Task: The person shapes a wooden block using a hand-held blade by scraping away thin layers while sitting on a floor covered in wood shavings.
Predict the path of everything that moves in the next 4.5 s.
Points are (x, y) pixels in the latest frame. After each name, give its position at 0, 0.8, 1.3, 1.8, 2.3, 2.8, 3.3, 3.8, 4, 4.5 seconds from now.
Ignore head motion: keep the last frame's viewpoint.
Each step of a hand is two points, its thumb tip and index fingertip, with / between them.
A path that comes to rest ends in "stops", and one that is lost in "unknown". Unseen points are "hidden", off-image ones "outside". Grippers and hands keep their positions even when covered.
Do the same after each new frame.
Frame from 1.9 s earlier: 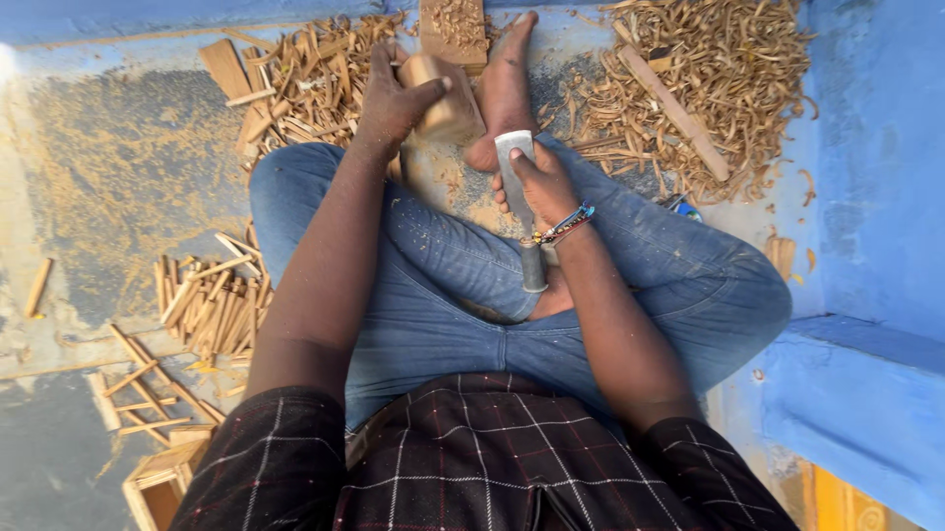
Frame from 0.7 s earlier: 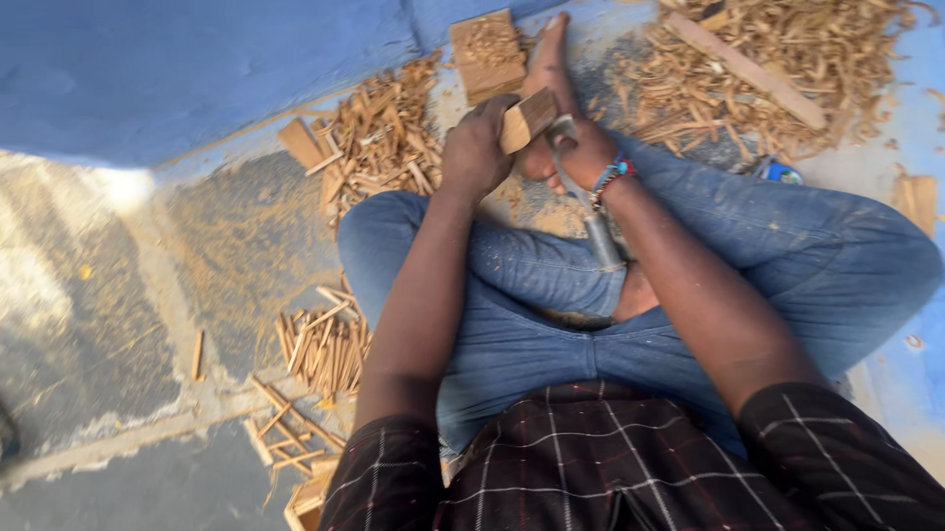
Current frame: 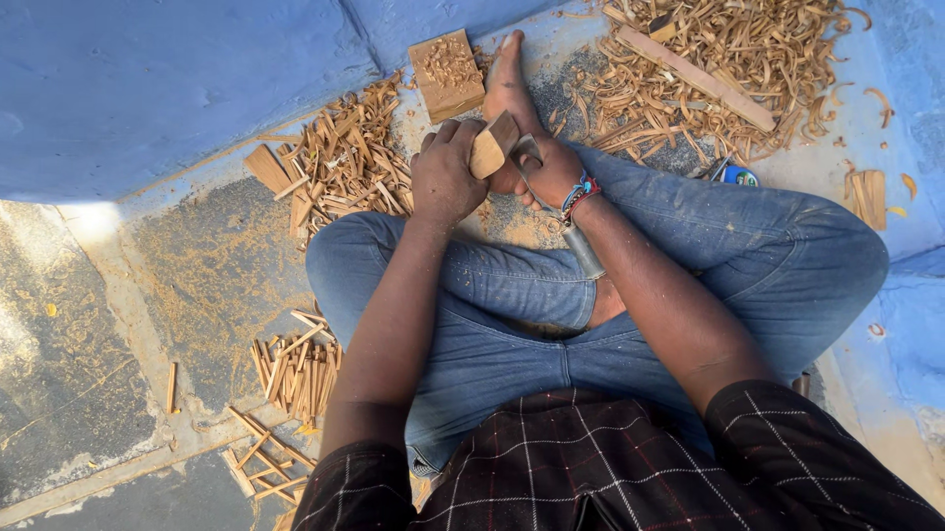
rounded wooden block: (493, 145) (494, 147) (494, 147) (499, 153) (503, 162) (506, 159) (509, 152) (507, 148) (508, 145) (511, 141)
wide metal chisel blade: (558, 209) (550, 182) (546, 152) (508, 199) (538, 158) (551, 146) (533, 181) (542, 173) (534, 192) (555, 174)
left hand: (481, 173)/(481, 128) (478, 178)/(483, 129) (482, 179)/(486, 129) (486, 177)/(495, 133) (484, 174)/(496, 138) (491, 178)/(499, 134) (498, 172)/(503, 130) (497, 176)/(500, 128) (505, 176)/(501, 127) (503, 168)/(499, 120)
right hand: (524, 156)/(513, 156) (525, 157)/(524, 166) (544, 163)/(539, 170) (522, 203)/(516, 203) (535, 162)/(528, 158) (548, 148)/(551, 159) (540, 187)/(537, 188) (534, 179)/(535, 184) (534, 192)/(532, 196) (535, 167)/(529, 172)

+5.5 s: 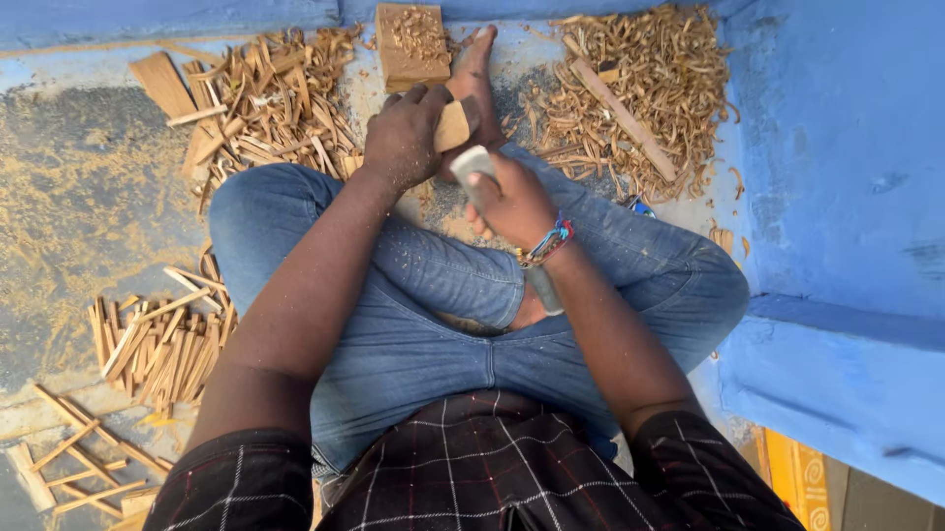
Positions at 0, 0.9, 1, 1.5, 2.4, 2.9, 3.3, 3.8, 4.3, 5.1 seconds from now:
wide metal chisel blade: (505, 227) (531, 209) (529, 201) (518, 200) (511, 135) (473, 174) (481, 127) (486, 159) (478, 147) (484, 170)
left hand: (446, 145)/(444, 99) (441, 144)/(449, 110) (439, 143)/(449, 110) (441, 140)/(445, 99) (454, 157)/(461, 111) (441, 164)/(449, 106) (430, 130)/(443, 111) (429, 134)/(447, 107) (427, 133)/(441, 100) (430, 133)/(441, 95)
right hand: (474, 179)/(467, 178) (495, 155)/(488, 163) (491, 150)/(483, 158) (491, 166)/(481, 172) (507, 144)/(503, 155) (475, 172)/(485, 185) (481, 137)/(492, 159) (492, 163)/(488, 171) (475, 154)/(472, 169) (467, 157)/(460, 164)

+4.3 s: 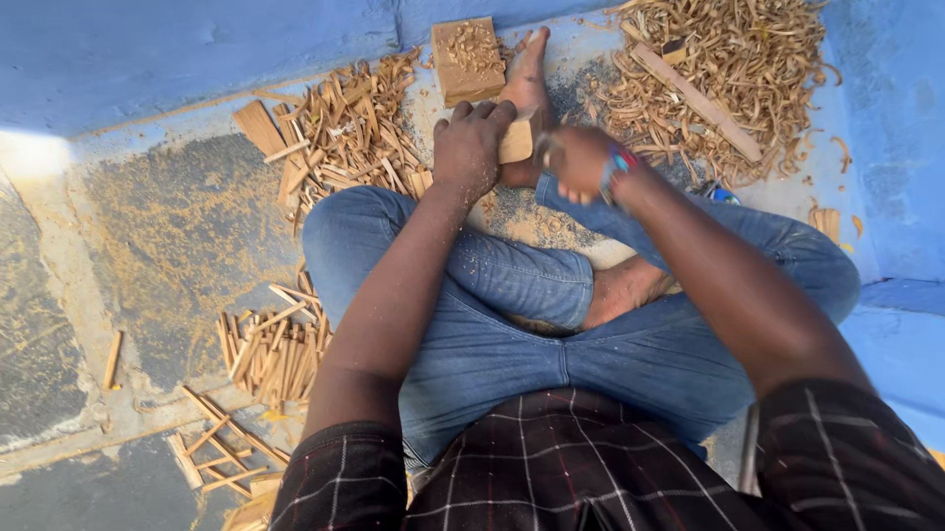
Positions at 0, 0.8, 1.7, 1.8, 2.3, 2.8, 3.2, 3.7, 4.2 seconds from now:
wide metal chisel blade: (549, 155) (557, 177) (566, 222) (587, 222) (590, 205) (589, 197) (591, 232) (557, 140) (567, 160)
right hand: (547, 162)/(545, 178) (539, 167)/(532, 175) (540, 178)/(531, 176) (552, 175)/(541, 175) (547, 161)/(534, 166) (555, 151)/(546, 160) (555, 194)/(547, 198) (554, 161)/(547, 157) (555, 163)/(565, 183)

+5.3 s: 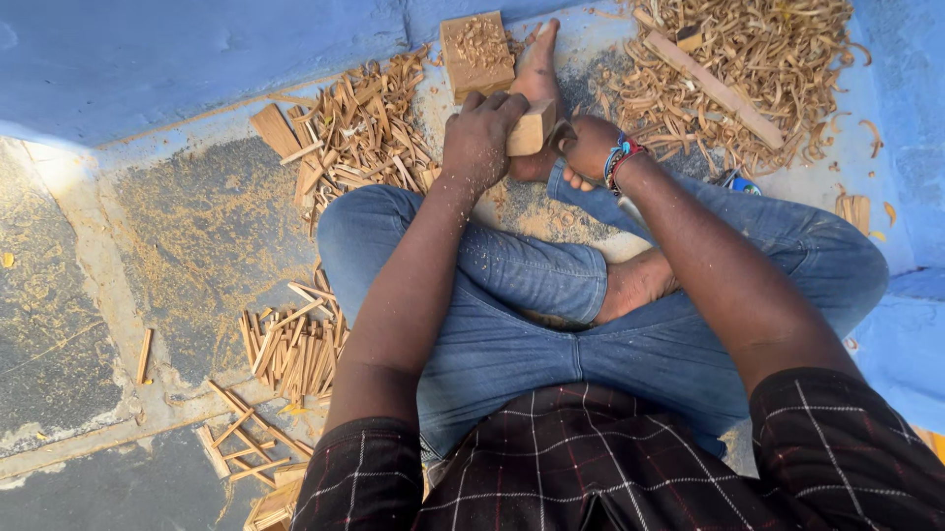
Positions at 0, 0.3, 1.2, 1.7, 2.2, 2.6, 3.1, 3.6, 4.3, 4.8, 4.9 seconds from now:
rounded wooden block: (530, 128) (530, 128) (531, 120) (526, 131) (524, 118) (495, 153) (480, 156) (503, 122) (514, 116) (526, 140) (523, 141)
wide metal chisel blade: (582, 162) (589, 175) (563, 216) (593, 190) (573, 241) (587, 257) (585, 240) (582, 248) (555, 241) (561, 245) (562, 245)
left hand: (504, 138)/(518, 110) (504, 134)/(517, 110) (513, 137)/(509, 103) (509, 153)/(513, 114) (529, 150)/(501, 113) (515, 160)/(479, 117) (482, 126)/(455, 125) (510, 149)/(489, 100) (519, 132)/(509, 93) (518, 138)/(516, 109) (529, 138)/(513, 111)
right hand: (561, 146)/(563, 154) (555, 145)/(554, 166) (528, 177)/(524, 180) (558, 145)/(552, 159) (528, 210)/(518, 208) (558, 219)/(548, 222) (576, 188)/(563, 189) (570, 193)/(557, 194) (528, 195)/(519, 199) stops

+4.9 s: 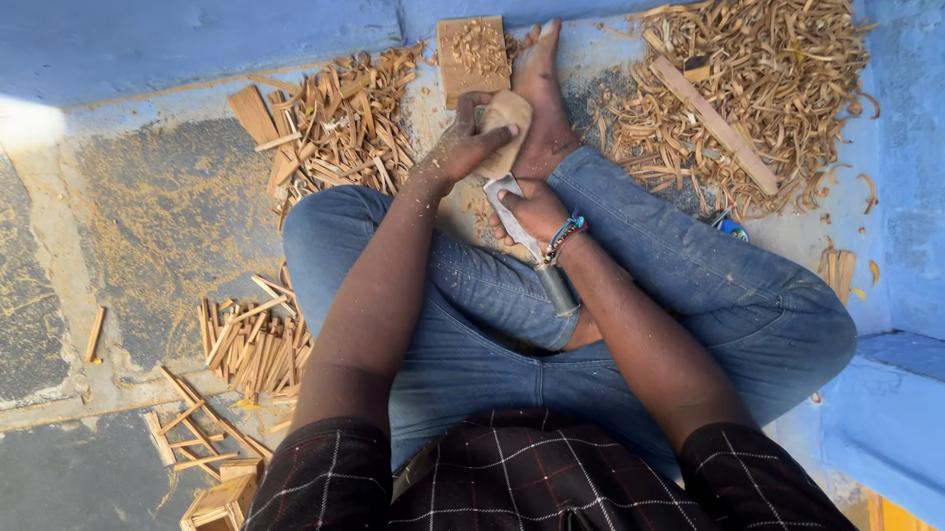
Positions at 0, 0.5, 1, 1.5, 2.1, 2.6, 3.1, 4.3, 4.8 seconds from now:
wide metal chisel blade: (530, 243) (536, 240) (546, 250) (538, 239) (549, 250) (570, 254) (555, 252) (544, 253) (544, 259)
right hand: (500, 194)/(491, 199) (505, 197)/(497, 203) (510, 197)/(502, 207) (503, 197)/(496, 206) (512, 203)/(505, 210) (536, 203)/(527, 205) (531, 200)/(520, 201) (515, 201)/(508, 207) (514, 208)/(507, 211)

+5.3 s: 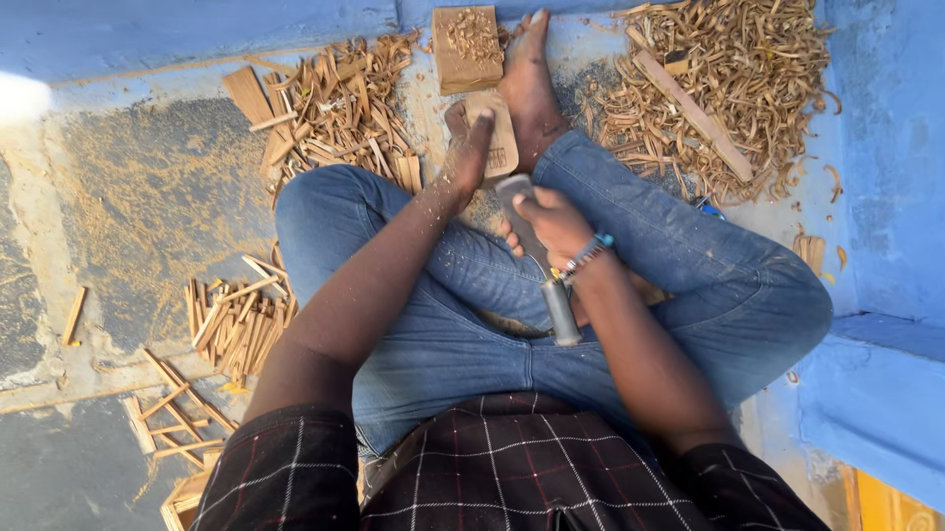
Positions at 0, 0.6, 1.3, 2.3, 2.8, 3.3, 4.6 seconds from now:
wide metal chisel blade: (540, 257) (544, 251) (543, 252) (527, 259) (530, 262) (561, 247) (578, 230)
left hand: (483, 110)/(467, 101) (476, 108)/(465, 104) (480, 109)/(473, 104) (484, 109)/(475, 104) (481, 108)/(472, 99) (489, 109)/(471, 94) (496, 110)/(494, 100)
right hand: (513, 196)/(505, 200) (517, 196)/(509, 200) (517, 198)/(511, 203) (496, 205)/(488, 210) (499, 210)/(492, 213) (530, 193)/(523, 196) (545, 181)/(535, 187)

